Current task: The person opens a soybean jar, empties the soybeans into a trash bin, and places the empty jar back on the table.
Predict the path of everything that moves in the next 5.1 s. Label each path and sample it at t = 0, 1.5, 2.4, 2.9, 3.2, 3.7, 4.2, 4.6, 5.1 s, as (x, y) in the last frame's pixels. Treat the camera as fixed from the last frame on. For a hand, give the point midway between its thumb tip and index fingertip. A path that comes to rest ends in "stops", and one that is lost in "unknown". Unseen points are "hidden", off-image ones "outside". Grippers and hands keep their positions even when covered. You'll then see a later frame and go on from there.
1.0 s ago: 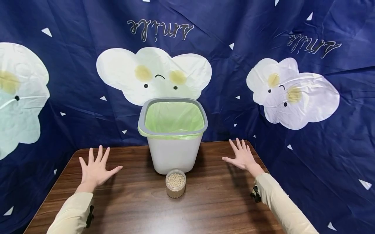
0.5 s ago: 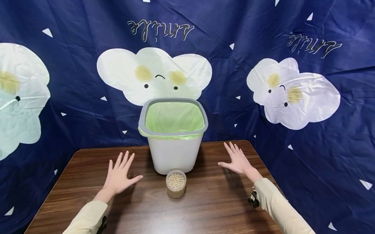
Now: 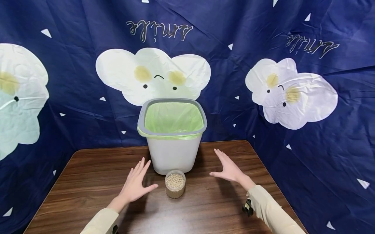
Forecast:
clear plastic soybean jar: (175, 185) (175, 185) (175, 185) (175, 186) (177, 182) (180, 177) (180, 172) stops
round clear plastic lid: (175, 180) (175, 180) (175, 180) (175, 181) (176, 177) (178, 173) (178, 168) (177, 168) (175, 170)
left hand: (148, 174) (165, 182) (166, 183) (166, 184) (168, 180) (168, 176) (167, 171) stops
right hand: (208, 162) (180, 185) (172, 186) (172, 186) (174, 183) (178, 177) (177, 172) stops

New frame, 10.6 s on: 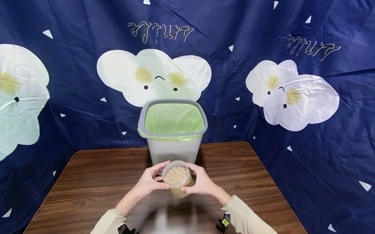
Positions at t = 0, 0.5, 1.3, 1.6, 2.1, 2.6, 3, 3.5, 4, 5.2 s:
clear plastic soybean jar: (178, 179) (181, 176) (180, 177) (179, 179) (180, 177) (180, 176) (182, 173) (184, 173) (188, 172) (194, 174)
round clear plastic lid: (175, 174) (178, 170) (178, 171) (176, 173) (177, 172) (177, 170) (177, 165) (168, 163) (159, 165) (130, 189)
left hand: (164, 174) (166, 173) (165, 174) (165, 175) (166, 173) (167, 172) (168, 167) (160, 166) (150, 168) (120, 191)
right hand: (175, 177) (178, 174) (177, 176) (176, 178) (176, 176) (177, 175) (178, 172) (181, 172) (186, 172) (193, 173)

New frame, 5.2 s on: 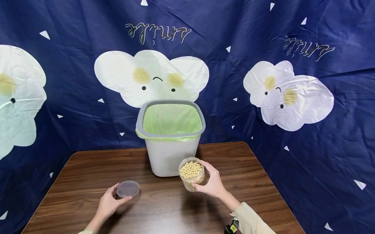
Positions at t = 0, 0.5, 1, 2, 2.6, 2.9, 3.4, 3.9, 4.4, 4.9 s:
clear plastic soybean jar: (192, 174) (194, 174) (196, 173) (200, 171) (203, 171) (205, 167) (210, 155) (216, 136) (215, 124) (210, 114)
round clear plastic lid: (128, 190) (129, 195) stops
left hand: (119, 192) (120, 198) (120, 201) (118, 172) (130, 132) (136, 129) stops
right hand: (191, 173) (192, 174) (195, 173) (198, 171) (201, 171) (203, 167) (209, 155) (215, 136) (213, 122) (207, 115)

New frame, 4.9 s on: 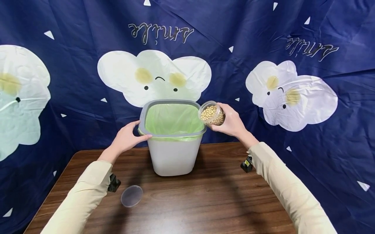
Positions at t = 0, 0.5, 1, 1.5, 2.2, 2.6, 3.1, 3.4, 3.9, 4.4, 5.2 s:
clear plastic soybean jar: (212, 114) (212, 113) (211, 111) (210, 110) (209, 109) (208, 109) (208, 108) stops
right hand: (209, 115) (209, 113) (209, 111) (207, 110) (207, 109) (205, 108) stops

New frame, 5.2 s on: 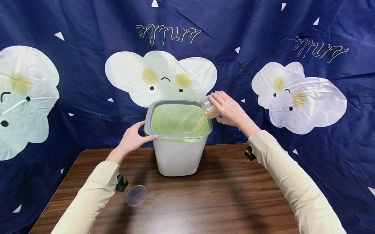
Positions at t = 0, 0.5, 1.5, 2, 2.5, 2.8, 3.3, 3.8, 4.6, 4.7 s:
clear plastic soybean jar: (212, 106) (212, 105) (208, 106) (210, 108) (218, 109) (223, 109) (231, 114) (234, 125) (231, 150) (230, 154)
right hand: (208, 106) (207, 105) (203, 107) (205, 109) (215, 109) (222, 109) (229, 114) (233, 125) (229, 152) (228, 155)

